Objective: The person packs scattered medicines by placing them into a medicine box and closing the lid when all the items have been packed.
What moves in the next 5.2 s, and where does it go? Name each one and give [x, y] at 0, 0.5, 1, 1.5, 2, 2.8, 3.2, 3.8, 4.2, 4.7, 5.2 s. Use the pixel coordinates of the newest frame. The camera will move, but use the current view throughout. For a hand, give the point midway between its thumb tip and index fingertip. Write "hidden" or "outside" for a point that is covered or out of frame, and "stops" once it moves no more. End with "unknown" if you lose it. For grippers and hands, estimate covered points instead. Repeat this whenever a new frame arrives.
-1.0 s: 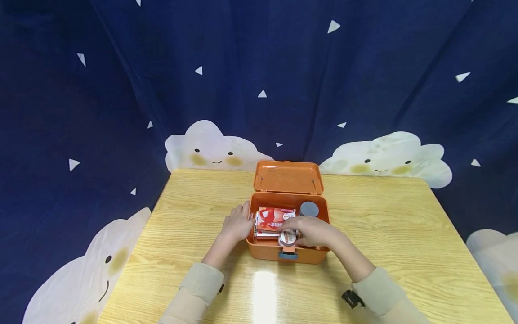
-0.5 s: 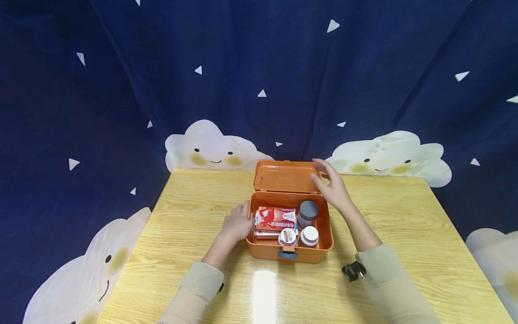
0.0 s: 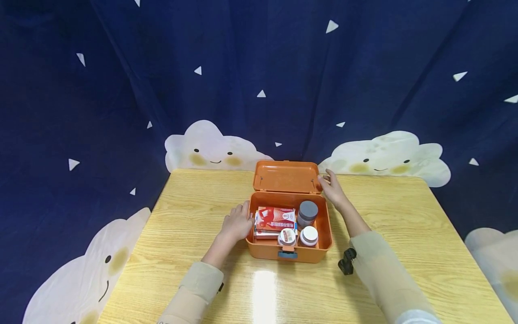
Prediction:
orange medicine box lid: [287, 177] [288, 177] [287, 177] [288, 173] [289, 165] [290, 164] [291, 167] [290, 171] [290, 175] [289, 179] [290, 183]
right hand: [325, 172] [319, 179] [318, 181] [320, 176] [323, 163] [331, 149] [334, 148] [327, 158] [329, 167] [329, 174] [330, 181]

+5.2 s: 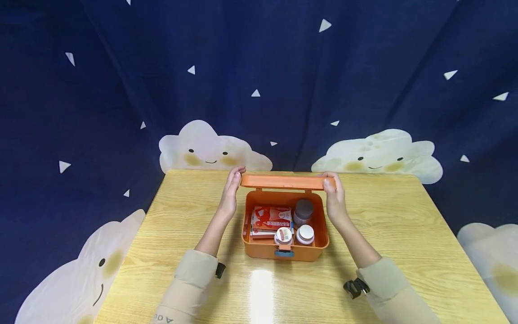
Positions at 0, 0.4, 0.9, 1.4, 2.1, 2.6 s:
orange medicine box lid: [286, 182] [286, 188] [287, 197] [287, 205] [286, 215] [285, 218]
left hand: [244, 171] [253, 180] [255, 192] [256, 204] [256, 219] unknown
right hand: [325, 179] [324, 185] [324, 195] [322, 208] [320, 223] [320, 224]

